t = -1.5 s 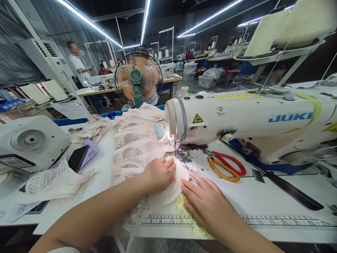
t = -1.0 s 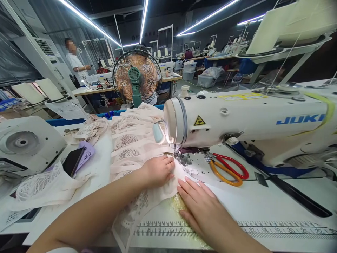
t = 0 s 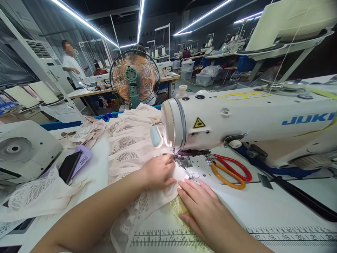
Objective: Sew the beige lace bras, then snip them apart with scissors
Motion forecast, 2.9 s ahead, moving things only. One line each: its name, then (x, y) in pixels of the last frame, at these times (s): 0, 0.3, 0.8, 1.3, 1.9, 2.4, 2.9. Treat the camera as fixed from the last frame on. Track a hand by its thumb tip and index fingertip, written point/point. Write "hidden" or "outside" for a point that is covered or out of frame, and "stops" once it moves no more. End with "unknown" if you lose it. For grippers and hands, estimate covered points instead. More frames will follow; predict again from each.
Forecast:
beige lace bra piece: (145, 202) (144, 201) (143, 200) (144, 198) (134, 183) (129, 169) (129, 167)
left hand: (176, 183)/(174, 165) (175, 183)/(175, 167) (174, 183)/(175, 167) (173, 181)/(174, 165) (171, 193)/(175, 188) (166, 177)/(173, 175) (168, 174)/(172, 174)
right hand: (179, 209)/(176, 193) (181, 208)/(177, 192) (179, 209)/(177, 194) (181, 207)/(176, 189) (177, 197)/(172, 179) (173, 195)/(169, 173) (172, 195)/(169, 174)

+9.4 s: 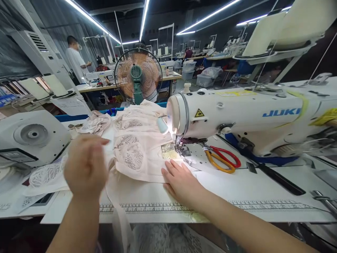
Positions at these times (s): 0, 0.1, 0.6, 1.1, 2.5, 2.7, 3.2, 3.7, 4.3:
beige lace bra piece: (134, 156) (134, 151) (136, 151) (136, 150) (138, 145) (137, 144) (138, 142) stops
left hand: (121, 150)/(129, 149) (153, 163)/(160, 163) (178, 171)/(175, 158) (180, 162)/(176, 154) (168, 166)/(176, 163) (169, 164)/(176, 163) (168, 164)/(176, 165) (169, 162)/(175, 162) (167, 158)/(174, 158)
right hand: (166, 183)/(162, 171) (164, 181)/(161, 168) (189, 193)/(182, 181) (185, 195)/(180, 181) (177, 190)/(170, 179) (190, 188)/(183, 181) stops

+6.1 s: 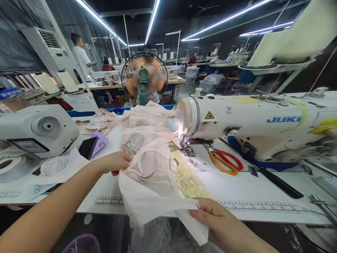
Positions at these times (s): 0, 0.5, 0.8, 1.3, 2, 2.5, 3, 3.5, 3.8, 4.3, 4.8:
beige lace bra piece: (135, 143) (133, 144) (136, 142) (140, 138) stops
beige lace bra piece: (152, 172) (143, 178) (148, 188) (146, 174) (142, 183) (149, 180) (144, 174) (145, 170) (144, 168) (143, 166) (143, 165)
left hand: (126, 173)/(127, 172) (142, 135)/(141, 139) (159, 149)/(159, 146) (153, 141)/(155, 139) (151, 163)/(154, 163) (175, 144)/(171, 145) (178, 167)/(179, 165) (182, 166)/(178, 160) (183, 164)/(181, 155) stops
right hand: (189, 209)/(187, 224) (182, 169)/(185, 176) (194, 179)/(192, 186) (198, 179)/(195, 184) (201, 172)/(193, 171) (181, 187)/(176, 188) (178, 182)/(172, 178) (191, 185)/(186, 174) (190, 182)/(187, 170) (189, 182)/(185, 170) (191, 181)/(187, 171)

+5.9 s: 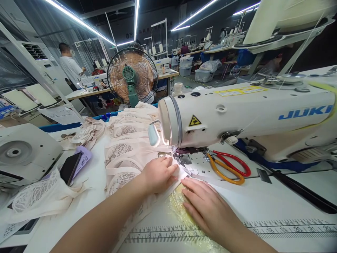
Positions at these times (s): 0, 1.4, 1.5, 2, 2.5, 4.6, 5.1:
beige lace bra piece: (127, 183) (128, 177) (128, 175) (128, 164) (125, 172) (122, 138) (122, 138)
beige lace bra piece: hidden hidden hidden hidden hidden (124, 218) (112, 179)
left hand: (176, 178)/(176, 167) (172, 182)/(180, 176) (172, 178)/(180, 174) (169, 168)/(176, 166) (155, 174)/(152, 176) unknown
right hand: (189, 201)/(182, 194) (189, 199)/(184, 195) (190, 200)/(184, 195) (189, 199)/(184, 195) (191, 199)/(185, 198) (199, 212)/(191, 203) (175, 173)/(172, 178)

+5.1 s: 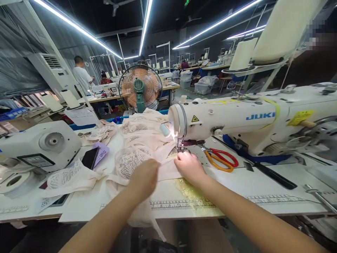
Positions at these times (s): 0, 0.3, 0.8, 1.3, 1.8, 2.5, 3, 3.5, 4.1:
beige lace bra piece: (133, 163) (136, 162) (136, 160) (136, 160) (137, 157) (141, 154) (140, 151) (139, 149) (137, 150)
left hand: (150, 167)/(155, 162) (181, 172)/(180, 165) (182, 164)/(180, 159) (183, 165)/(179, 165) (183, 164)/(181, 165) (181, 168)/(186, 167) (179, 165)/(184, 164) (176, 161)/(181, 161) (174, 156)/(176, 158)
right hand: (180, 163)/(179, 167) (190, 172)/(185, 172) (193, 176)/(186, 171) (194, 179)/(188, 175) (189, 180)/(182, 174) (193, 180)/(184, 178) (193, 180)/(184, 179) (194, 182)/(184, 179) (191, 182)/(186, 182)

